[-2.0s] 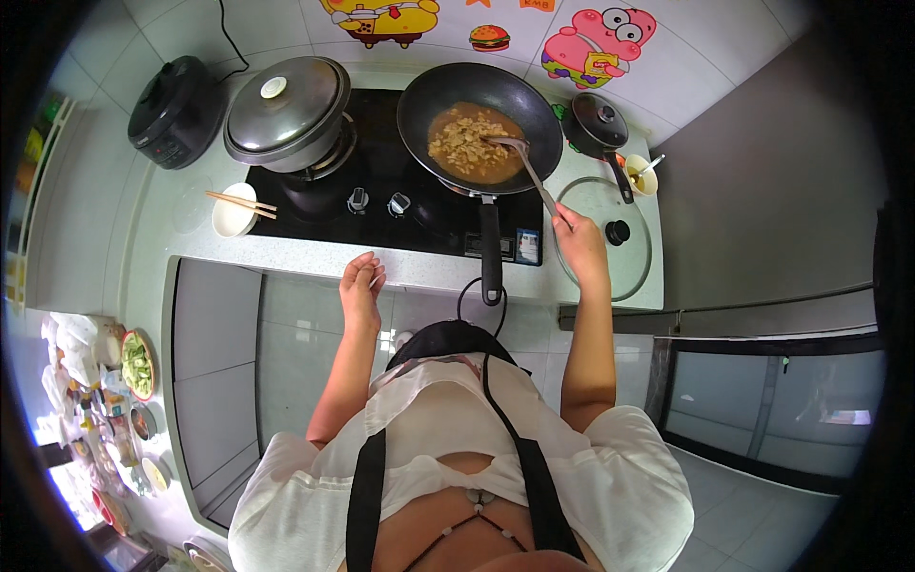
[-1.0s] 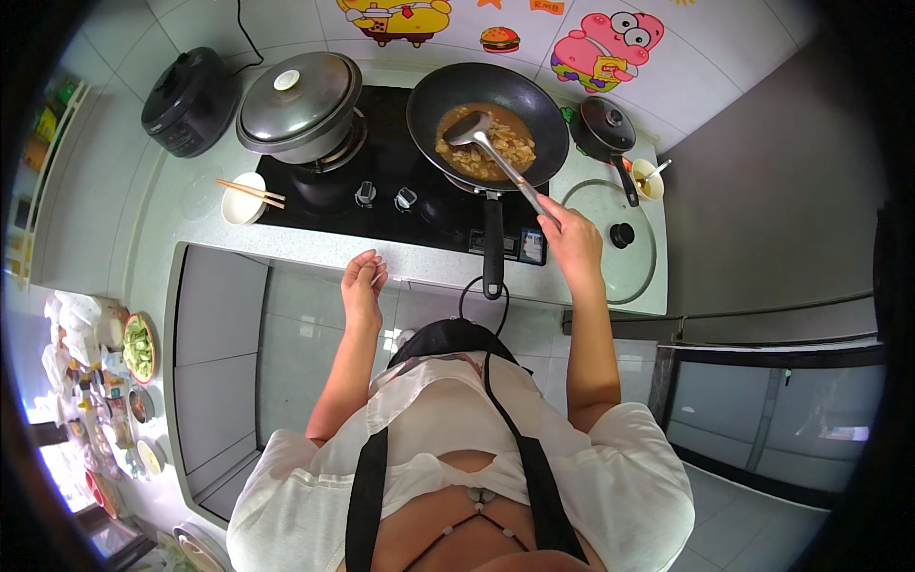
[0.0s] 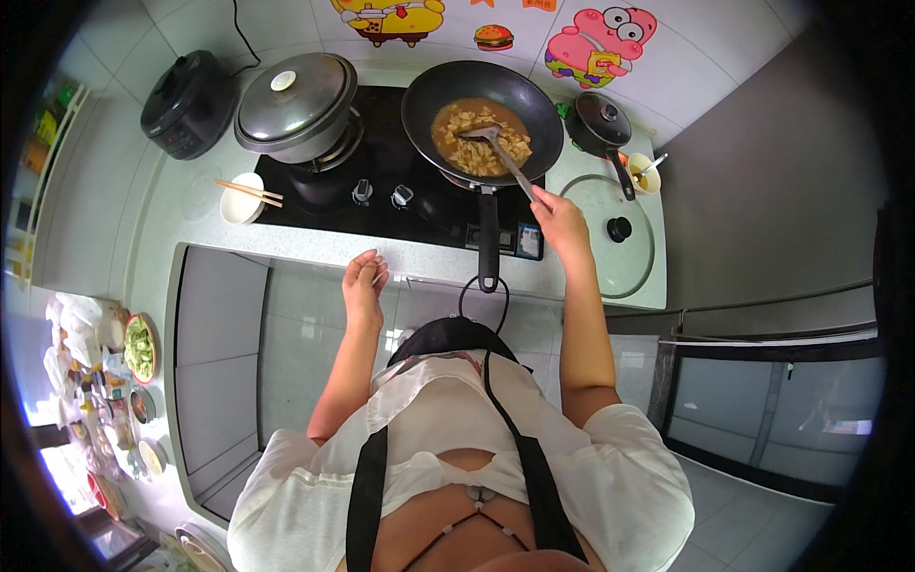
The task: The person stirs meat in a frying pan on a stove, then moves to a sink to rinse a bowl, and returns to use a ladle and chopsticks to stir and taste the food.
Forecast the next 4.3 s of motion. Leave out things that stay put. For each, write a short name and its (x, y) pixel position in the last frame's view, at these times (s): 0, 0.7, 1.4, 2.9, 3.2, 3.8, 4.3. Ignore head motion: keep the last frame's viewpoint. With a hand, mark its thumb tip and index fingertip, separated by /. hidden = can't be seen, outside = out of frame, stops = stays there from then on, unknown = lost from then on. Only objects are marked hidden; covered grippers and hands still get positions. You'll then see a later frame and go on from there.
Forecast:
metal spatula: (510, 164) (550, 175) (529, 164) (543, 187) (545, 196) (537, 195) (507, 183)
left hand: (372, 263)/(373, 253) (372, 261)/(373, 251) (372, 263)/(373, 253) (357, 283)/(360, 272) (342, 315)/(343, 303) (335, 356)/(334, 345) (338, 298)/(340, 287)
right hand: (539, 202)/(540, 188) (578, 225)/(584, 203) (551, 201)/(554, 182) (558, 241)/(570, 225) (548, 264)/(545, 254) (560, 246)/(548, 247) (548, 225)/(541, 213)

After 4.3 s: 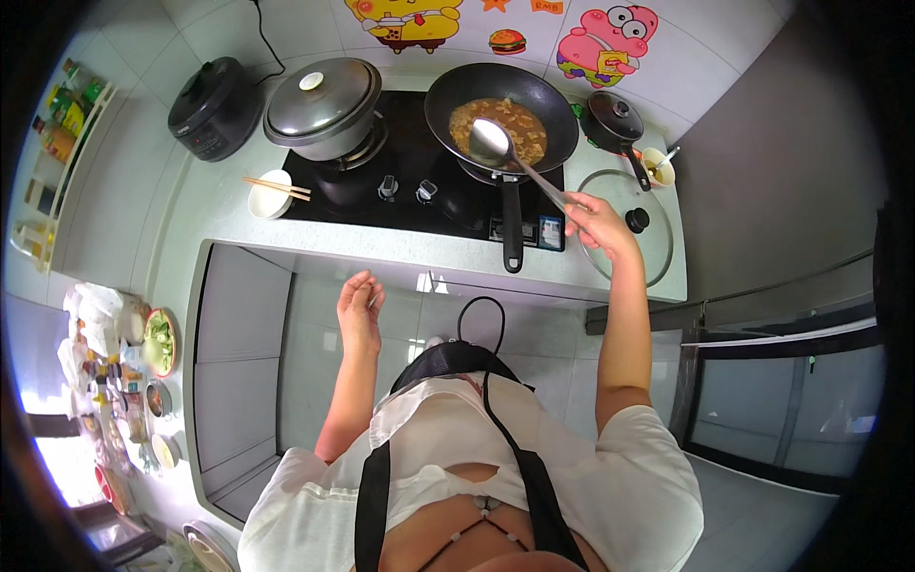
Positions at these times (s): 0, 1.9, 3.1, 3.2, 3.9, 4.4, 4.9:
metal spatula: (528, 170) (524, 141) (590, 144) (585, 145) (581, 155) (568, 151) (582, 156)
left hand: (366, 283)/(367, 273) (382, 282)/(380, 271) (393, 272)/(394, 261) stops
right hand: (569, 208)/(561, 200) (552, 152)/(543, 149) (618, 179)/(617, 160) (610, 181)/(610, 163) (627, 186)/(615, 169) (600, 182)/(598, 163) (633, 173)/(631, 159)

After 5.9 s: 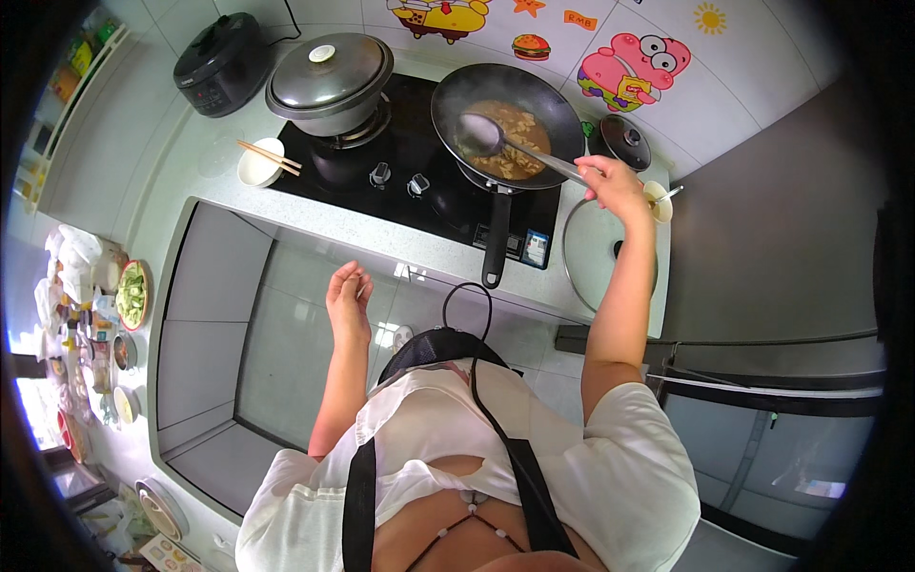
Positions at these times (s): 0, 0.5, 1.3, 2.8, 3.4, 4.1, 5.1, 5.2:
metal spatula: (530, 152) (569, 175) (555, 161) (545, 180) stops
pair of wooden chopsticks: (269, 156) (269, 156) (269, 156) (269, 156) (269, 156) (266, 157) (526, 140) (522, 142)
left hand: (354, 276)/(354, 265) (359, 270)/(360, 260) (352, 274)/(353, 263) (370, 262)/(371, 251) (303, 259)/(304, 250) (214, 233)/(217, 225) (328, 219)/(332, 211) (335, 223)/(339, 215)
right hand: (582, 169)/(578, 165) (592, 202)/(597, 190) (578, 180)/(578, 174) (578, 225)/(584, 214) (455, 205)/(453, 227) (318, 170)/(322, 167) (547, 145)/(552, 144) (535, 139)/(540, 140)

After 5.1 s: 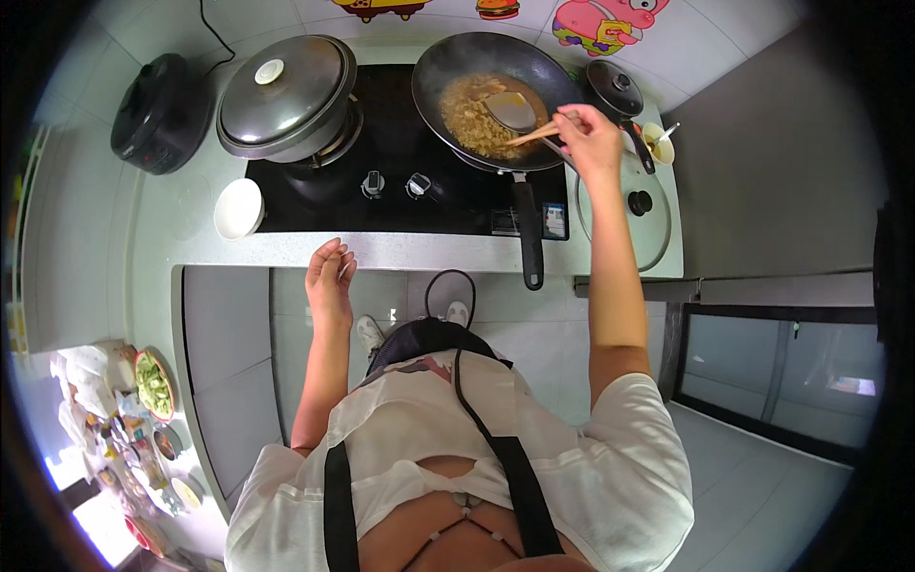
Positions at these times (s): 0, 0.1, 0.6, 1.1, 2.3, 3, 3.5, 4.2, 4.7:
pair of wooden chopsticks: (550, 129) (541, 128) (557, 130) (511, 106) (577, 117) (580, 117) (559, 134) (491, 433) (459, 434)
left hand: (336, 253)/(338, 242) (345, 256)/(346, 244) (376, 264)/(375, 253) (369, 268)/(368, 257) (325, 257)/(326, 245) (328, 260)/(329, 248) (322, 260)/(324, 247) (327, 235)/(332, 222) (321, 233)/(327, 220)
right hand: (557, 119)/(561, 117) (540, 113)/(545, 112) (550, 120)/(540, 115) (496, 97)/(502, 95) (583, 100)/(571, 110) (591, 103)/(577, 110) (608, 130)/(585, 131) (645, 264)/(618, 310) (567, 251)/(551, 298)

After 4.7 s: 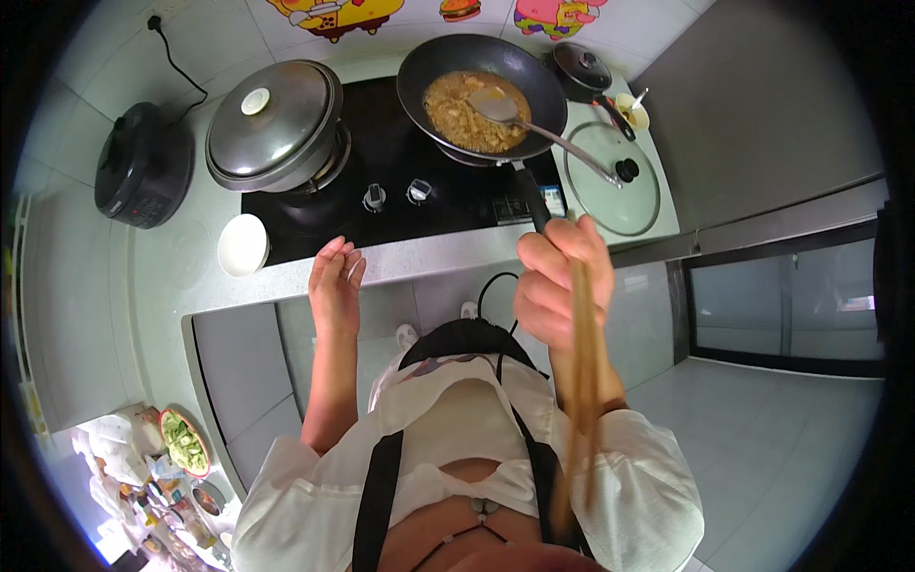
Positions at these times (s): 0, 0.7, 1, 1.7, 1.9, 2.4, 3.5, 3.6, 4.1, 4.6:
metal spatula: (545, 134) (545, 134) (545, 134) (545, 134) (545, 134) (544, 135) (544, 135) (537, 129) (507, 121) (559, 124)
pair of wooden chopsticks: (583, 372) (528, 233) (544, 233) (704, 235) (648, 184) (609, 169) (628, 183) (626, 186) (590, 168) (626, 189)
left hand: (335, 255)/(338, 242) (348, 248)/(350, 234) (359, 245)/(360, 233) (371, 251)/(373, 238) (382, 254)/(381, 240) (399, 276)/(394, 263) (379, 244)/(380, 234) (373, 248)/(373, 237) (367, 259)/(367, 248) (382, 245)/(383, 235)
right hand: (589, 220)/(587, 263) (577, 222)/(570, 229) (589, 225)/(582, 228) (702, 212)/(689, 206) (646, 166)/(645, 166) (576, 163)/(585, 171) (592, 177)/(582, 158) (587, 175)/(579, 155) (544, 155)/(543, 142) (595, 171)/(593, 154)

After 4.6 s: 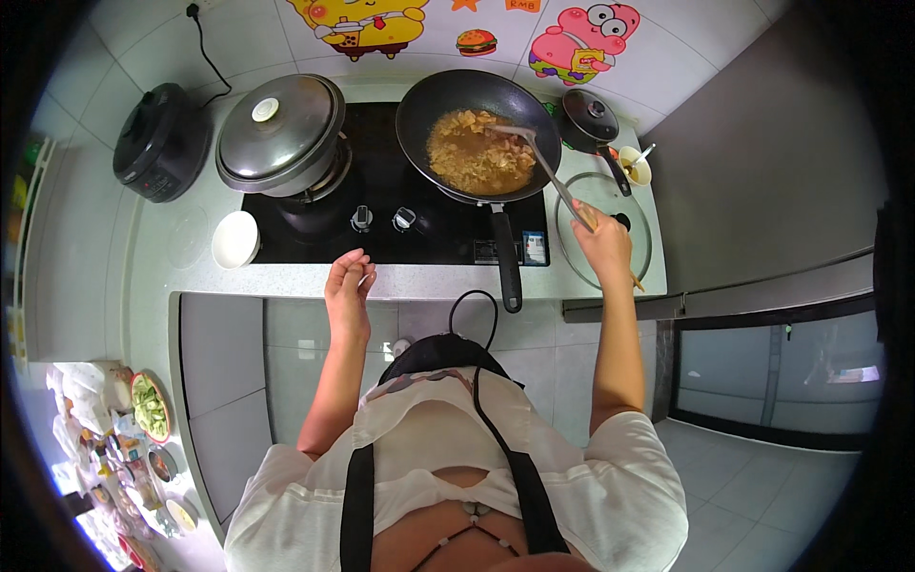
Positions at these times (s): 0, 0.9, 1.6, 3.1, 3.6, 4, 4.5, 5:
metal spatula: (549, 172) (548, 211) (546, 190) (530, 147) (558, 184) (546, 178) (529, 188) (536, 185)
pair of wooden chopsticks: (608, 245) (635, 264) (611, 261) (585, 218) (641, 248) (620, 245) (609, 252) (606, 253)
left hand: (356, 264)/(359, 254) (356, 267)/(357, 257) (342, 280)/(343, 270) (347, 281)/(348, 271) (356, 272)/(357, 262) (353, 272)/(354, 261) (353, 275)/(355, 263) (348, 281)/(349, 272)
right hand: (578, 222)/(579, 205) (586, 247)/(584, 230) (575, 229)/(579, 215) (550, 190)/(551, 174) (597, 227)/(594, 208) (582, 222)/(581, 204) (571, 237)/(570, 217) (568, 231)/(568, 211)

